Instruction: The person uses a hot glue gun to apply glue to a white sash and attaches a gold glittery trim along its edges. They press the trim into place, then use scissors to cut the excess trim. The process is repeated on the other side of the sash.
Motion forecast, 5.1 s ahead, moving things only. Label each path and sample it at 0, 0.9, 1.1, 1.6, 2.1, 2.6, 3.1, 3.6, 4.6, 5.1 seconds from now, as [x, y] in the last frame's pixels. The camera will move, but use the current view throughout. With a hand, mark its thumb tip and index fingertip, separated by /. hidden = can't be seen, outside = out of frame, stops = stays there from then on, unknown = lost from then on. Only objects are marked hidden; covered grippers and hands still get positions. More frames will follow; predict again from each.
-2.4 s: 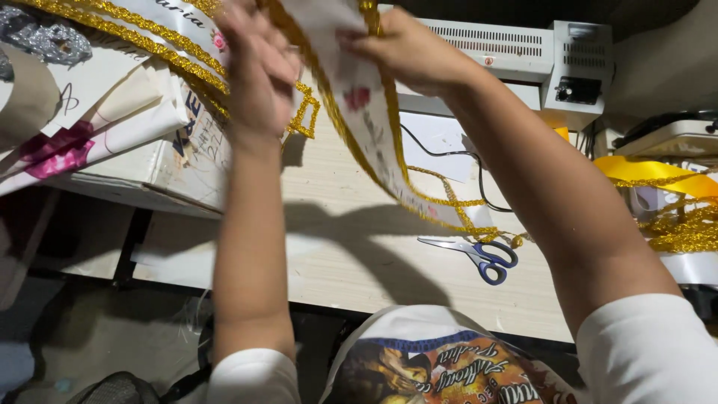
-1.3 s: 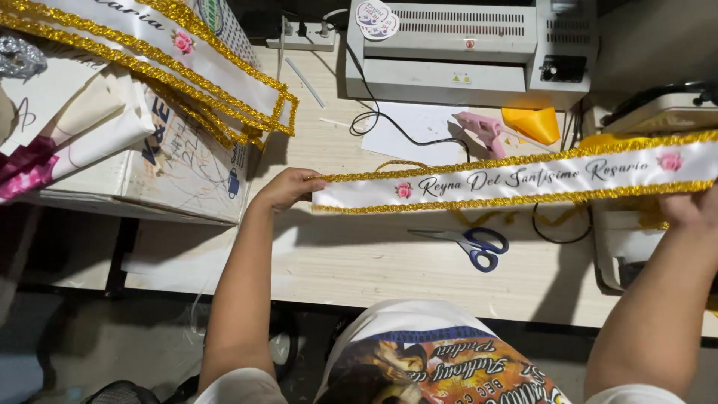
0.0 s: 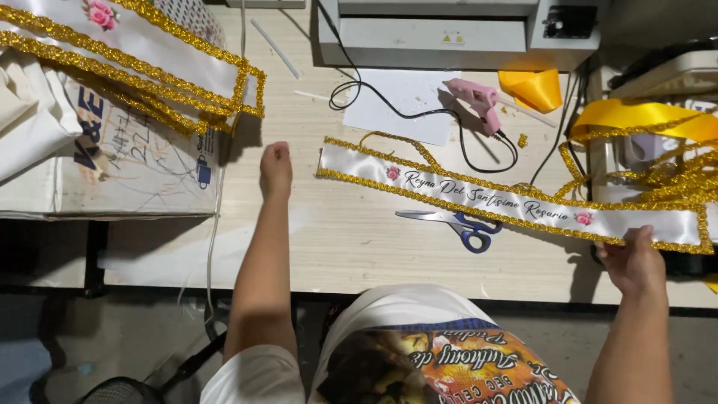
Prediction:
white lettered sash with gold edging: [510, 205] [522, 214] [519, 210] [492, 195] [483, 182] [483, 182] [472, 186] [471, 193] [428, 185] [433, 184]
gold glitter trim strand: [422, 149] [422, 149] [422, 149] [429, 141] [445, 145] [427, 138] [412, 152] [409, 163] [384, 171] [386, 173]
pink hot glue gun: [479, 100] [479, 100] [479, 100] [479, 100] [479, 100] [479, 100] [464, 91] [452, 84] [295, 142] [293, 145]
left hand: [287, 147]/[291, 147] [285, 143]/[284, 138] [354, 131]/[347, 125] [406, 120]/[400, 115] [427, 131]/[423, 131] [382, 167]/[379, 162] [346, 198]/[343, 197] stops
right hand: [654, 225]/[623, 223] [662, 225]/[631, 226] [652, 219]/[625, 220] [596, 215]/[587, 225] [509, 181]/[507, 182] [392, 174]/[392, 159] [465, 116]/[489, 103] [464, 100]/[477, 96] [316, 147]/[317, 149] [316, 150]/[321, 149]

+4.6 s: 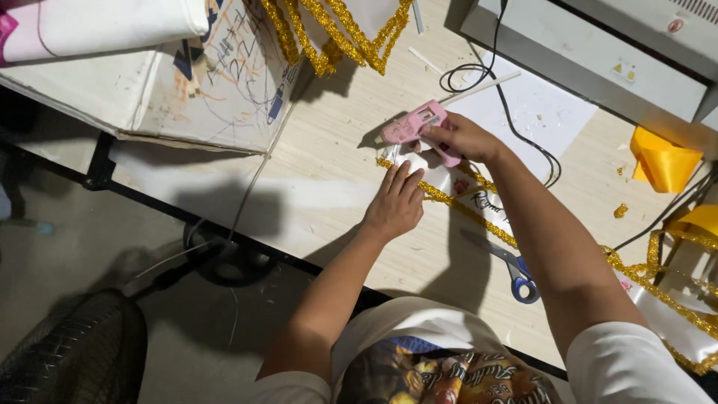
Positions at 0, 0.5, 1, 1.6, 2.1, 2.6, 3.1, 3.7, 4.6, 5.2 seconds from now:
white lettered sash with gold edging: [503, 215] [507, 216] [506, 214] [507, 214] [513, 216] [517, 218] [516, 218] [545, 239] [560, 241] [486, 194]
gold glitter trim strand: [477, 187] [476, 190] [476, 189] [478, 188] [481, 188] [482, 188] [484, 188] [510, 186] [520, 177] [411, 143]
pink hot glue gun: [417, 123] [416, 128] [408, 130] [411, 126] [421, 118] [434, 107] [434, 104] [604, 126] [610, 129] [610, 129]
left hand: [420, 201]/[415, 192] [422, 200]/[416, 191] [421, 199]/[415, 191] [421, 200]/[416, 190] [422, 199]/[416, 191] [423, 198]/[418, 191] [423, 198]/[418, 190] [428, 197]/[426, 188] [435, 194]/[433, 188] [397, 150]/[399, 146]
right hand: [423, 131]/[416, 130] [423, 136]/[423, 133] [414, 141]/[419, 136] [415, 138]/[422, 130] [425, 131]/[429, 121] [437, 118]/[443, 113] [440, 115]/[446, 107] [590, 140]/[592, 133] [512, 208]/[513, 204] [425, 141]/[423, 140]

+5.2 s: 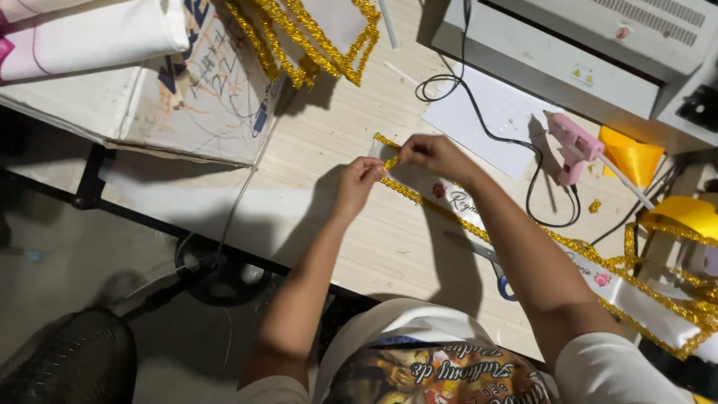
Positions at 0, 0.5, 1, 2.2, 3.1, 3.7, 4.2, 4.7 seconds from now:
white lettered sash with gold edging: [473, 211] [473, 211] [473, 211] [450, 199] [519, 224] [516, 224] [518, 225] [550, 240]
gold glitter trim strand: [393, 162] [378, 133] [378, 131] [377, 136] [449, 144] [450, 144] [453, 143] [457, 145]
left hand: [380, 168]/[381, 165] [363, 150]/[363, 150] [367, 152]/[365, 150] [367, 164]/[364, 159] [362, 163]/[362, 157] [366, 170]/[367, 161] [367, 172]/[370, 160] [365, 178]/[369, 162]
right hand: [404, 159]/[403, 159] [382, 130]/[385, 125] [382, 123]/[390, 124] [384, 132]/[393, 124] [393, 144]/[381, 134] [382, 171]/[375, 152] [391, 157]/[384, 138] [400, 142]/[391, 133]

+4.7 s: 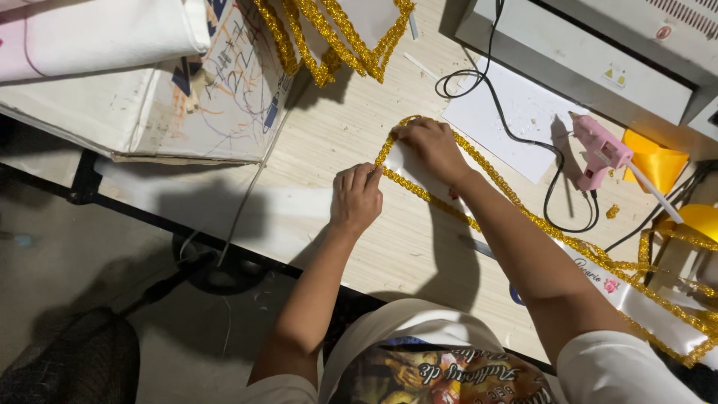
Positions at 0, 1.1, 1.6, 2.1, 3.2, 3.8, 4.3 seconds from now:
white lettered sash with gold edging: [561, 254] [534, 233] [559, 250] [473, 207] [530, 234] [528, 234] [540, 239]
gold glitter trim strand: [473, 153] [474, 150] [478, 151] [487, 160] [475, 155] stops
right hand: [411, 145]/[402, 135] [402, 166]/[392, 148] [406, 139]/[402, 133] [421, 114]/[417, 111] [420, 122]/[417, 113] [388, 166]/[385, 153] [393, 156]/[395, 137]

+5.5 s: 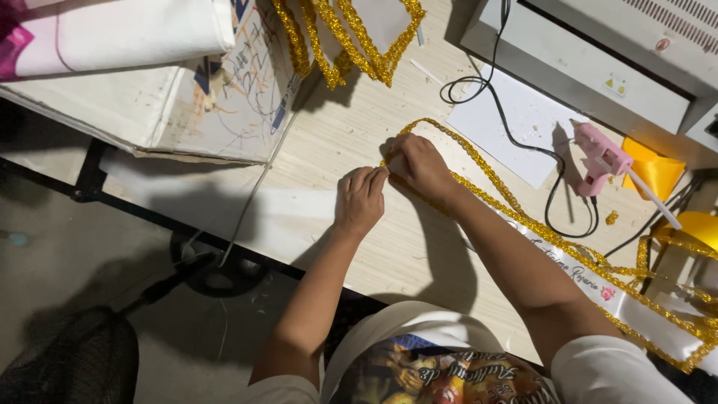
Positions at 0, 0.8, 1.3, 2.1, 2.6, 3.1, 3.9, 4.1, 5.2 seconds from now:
white lettered sash with gold edging: [533, 240] [539, 256] [526, 252] [525, 253] [525, 249] [531, 251] [548, 271] [551, 271] [589, 307]
gold glitter trim strand: [477, 158] [483, 169] [482, 177] [431, 139] [478, 167] [507, 202] [530, 210] [529, 215] [585, 257]
blue-handled scissors: [473, 248] [473, 248] [473, 248] [473, 248] [473, 248] [473, 248] [526, 290] [527, 293] [486, 138]
left hand: [378, 181]/[383, 171] [371, 181]/[382, 168] [358, 172]/[365, 162] [341, 120]/[346, 124] [384, 112]/[386, 105] [400, 125]/[395, 122] [420, 146]/[429, 131] [423, 146]/[430, 137] [445, 192]/[457, 181]
right hand: [389, 169]/[394, 152] [420, 143]/[422, 135] [417, 153]/[415, 151] [443, 149]/[438, 158] [517, 189]/[515, 190] [555, 273]/[553, 266] [523, 307]/[524, 283] [532, 312]/[527, 286] [472, 171]/[483, 149]

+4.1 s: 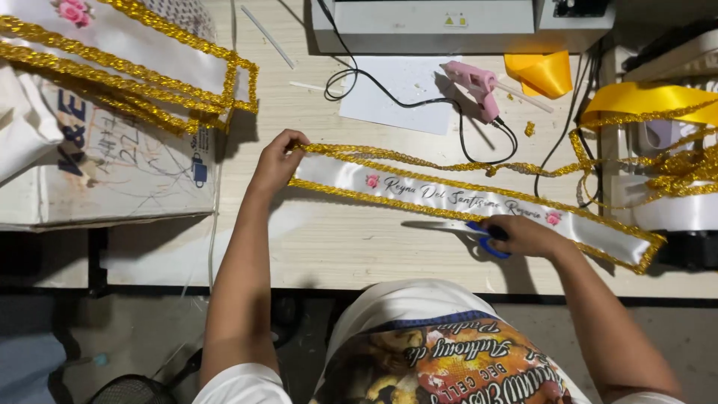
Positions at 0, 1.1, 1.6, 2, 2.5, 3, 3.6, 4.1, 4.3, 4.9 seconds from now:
white lettered sash with gold edging: [471, 201] [468, 214] [434, 216] [433, 218] [426, 221] [427, 222] [431, 224] stops
gold glitter trim strand: [426, 163] [445, 174] [370, 161] [366, 163] [359, 162] [363, 161] stops
blue-handled scissors: [468, 230] [327, 123] [401, 182] [393, 185] [378, 187] [374, 185] [372, 182] stops
left hand: [306, 151]/[306, 142] [314, 177]/[317, 164] [307, 180]/[307, 144] [311, 185]/[310, 146] [313, 189]/[314, 151] [318, 187]/[322, 153] [322, 180]/[327, 148] [325, 180]/[330, 150] stops
right hand: [494, 247]/[482, 226] [320, 151]/[323, 132] [424, 223]/[413, 198] [417, 226]/[406, 199] [400, 228]/[381, 202] [399, 226]/[381, 202] [395, 227]/[375, 199] [385, 217]/[367, 198] [396, 224]/[366, 197] [386, 224]/[369, 196]

